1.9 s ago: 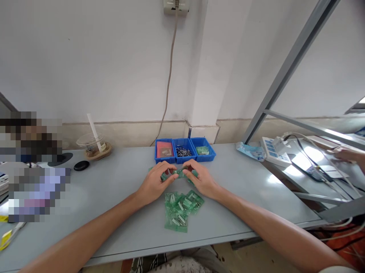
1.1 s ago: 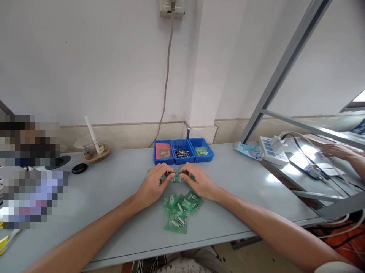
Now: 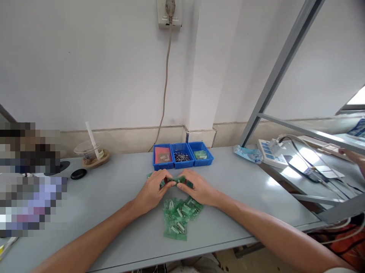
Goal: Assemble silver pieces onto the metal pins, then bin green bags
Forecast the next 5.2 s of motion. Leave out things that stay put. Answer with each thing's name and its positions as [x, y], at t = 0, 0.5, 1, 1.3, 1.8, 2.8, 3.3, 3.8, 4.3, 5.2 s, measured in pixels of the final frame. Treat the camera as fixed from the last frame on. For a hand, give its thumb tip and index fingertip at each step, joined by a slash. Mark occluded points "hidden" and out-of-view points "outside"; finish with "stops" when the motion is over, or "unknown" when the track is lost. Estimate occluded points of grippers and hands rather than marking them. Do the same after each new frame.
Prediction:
right hand: [179, 184]/[183, 186] [180, 182]/[187, 185] [181, 180]/[184, 181] [180, 176]/[182, 178] [179, 177]/[180, 179] [177, 182]/[178, 179] stops

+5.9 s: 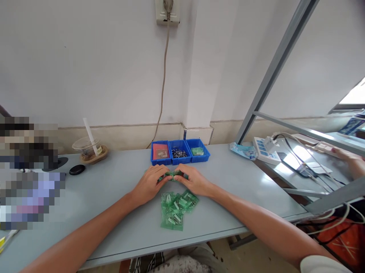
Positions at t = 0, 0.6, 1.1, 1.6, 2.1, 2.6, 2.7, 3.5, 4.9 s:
small green bag of metal parts: [172, 175] [170, 169] [169, 166] [173, 169] [175, 166] [185, 157] [198, 150] [198, 150] [195, 152]
left hand: [170, 177]/[170, 177] [169, 172]/[165, 175] [163, 172]/[170, 165] [169, 174]/[169, 176] [170, 176]/[173, 171] [169, 176]/[174, 172] [168, 175]/[172, 172] [166, 178]/[165, 177] [169, 176]/[169, 175]
right hand: [174, 177]/[175, 177] [177, 173]/[179, 170] [179, 170]/[174, 166] [179, 166]/[180, 165] [182, 162]/[178, 166] [192, 156]/[188, 157] [202, 149]/[197, 148] [205, 147]/[200, 144] [194, 154]/[192, 150]

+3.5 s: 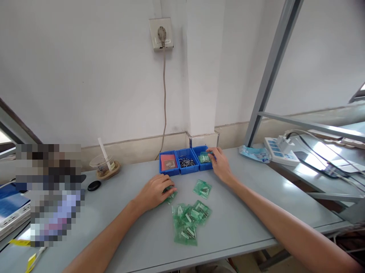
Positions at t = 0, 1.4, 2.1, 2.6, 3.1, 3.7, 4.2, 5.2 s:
small green bag of metal parts: [170, 193] [171, 188] [178, 182] stops
left hand: [175, 190]/[174, 188] [177, 187]/[177, 186] [179, 184]/[182, 184] [180, 184]/[178, 184] [179, 184]/[173, 190] [179, 184]/[173, 190] [178, 186]/[176, 187] [177, 187]/[176, 189]
right hand: [211, 154]/[206, 151] [201, 162]/[198, 159] [186, 182]/[184, 183] [185, 181]/[188, 184] [185, 181]/[189, 184] [185, 182]/[190, 185] [185, 183]/[190, 186] [185, 184]/[186, 185]

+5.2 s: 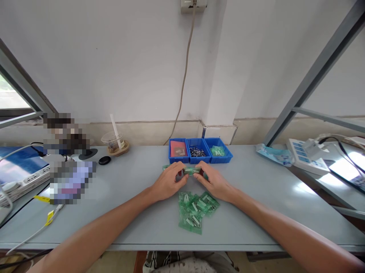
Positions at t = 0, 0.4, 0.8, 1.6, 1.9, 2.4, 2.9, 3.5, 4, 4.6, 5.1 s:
small green bag of metal parts: [190, 171] [192, 174] [193, 171] [192, 176] [191, 174] [192, 170] [193, 170] [194, 169] [219, 150] stops
left hand: [187, 175]/[186, 177] [188, 176]/[187, 179] [189, 174]/[183, 179] [189, 172]/[187, 176] [187, 169]/[187, 167] [187, 175]/[191, 167] [189, 172]/[189, 173] [189, 173]/[188, 171] [178, 177]/[171, 173] [177, 179]/[164, 172] [175, 174]/[165, 169]
right hand: [196, 174]/[197, 175] [197, 175]/[199, 176] [198, 172]/[200, 177] [199, 171]/[197, 169] [198, 175]/[193, 173] [198, 170]/[197, 171] [199, 171]/[199, 173] [203, 168]/[200, 170] [226, 147]/[226, 146] [220, 152]/[219, 154] [219, 152]/[217, 154]

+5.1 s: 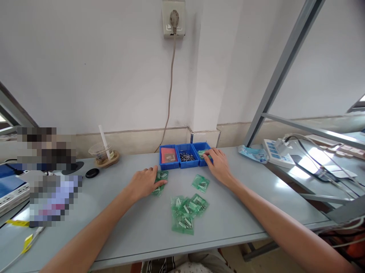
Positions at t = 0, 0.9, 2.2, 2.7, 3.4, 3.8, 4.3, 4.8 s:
small green bag of metal parts: [162, 177] [169, 183] [183, 185] [182, 178] [183, 178] [182, 179] [182, 176] [183, 175]
left hand: [166, 179]/[156, 176] [174, 187]/[165, 182] [182, 187]/[176, 184] [179, 181]/[176, 181] [179, 181]/[179, 178] [178, 180]/[179, 180] [178, 178]/[179, 177] [177, 178]/[179, 170]
right hand: [205, 155]/[204, 157] [193, 168]/[191, 170] [188, 180]/[188, 181] [188, 178]/[186, 172] [190, 176]/[187, 177] [188, 178]/[187, 180] [187, 178]/[186, 178] [190, 174]/[191, 172]

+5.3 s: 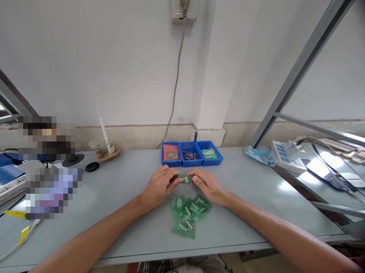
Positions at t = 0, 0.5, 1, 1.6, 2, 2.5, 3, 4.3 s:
small green bag of metal parts: [185, 178] [185, 178] [185, 178] [213, 148] [208, 154] [209, 154] [209, 154] [212, 154]
small green bag of metal parts: hidden hidden hidden [163, 192] [163, 192] [163, 192] [163, 191] [172, 185]
left hand: [182, 179]/[179, 180] [178, 179]/[185, 173] [183, 181]/[182, 183] [170, 177]/[160, 175] [171, 176]/[163, 175] [172, 175]/[164, 175] [163, 175]/[158, 178] [177, 179]/[168, 180]
right hand: [193, 178]/[188, 181] [191, 177]/[194, 175] [190, 180]/[188, 176] [219, 149]/[214, 144] [212, 152]/[209, 150] [211, 154]/[207, 154] [212, 154]/[208, 155] [192, 179]/[191, 181]

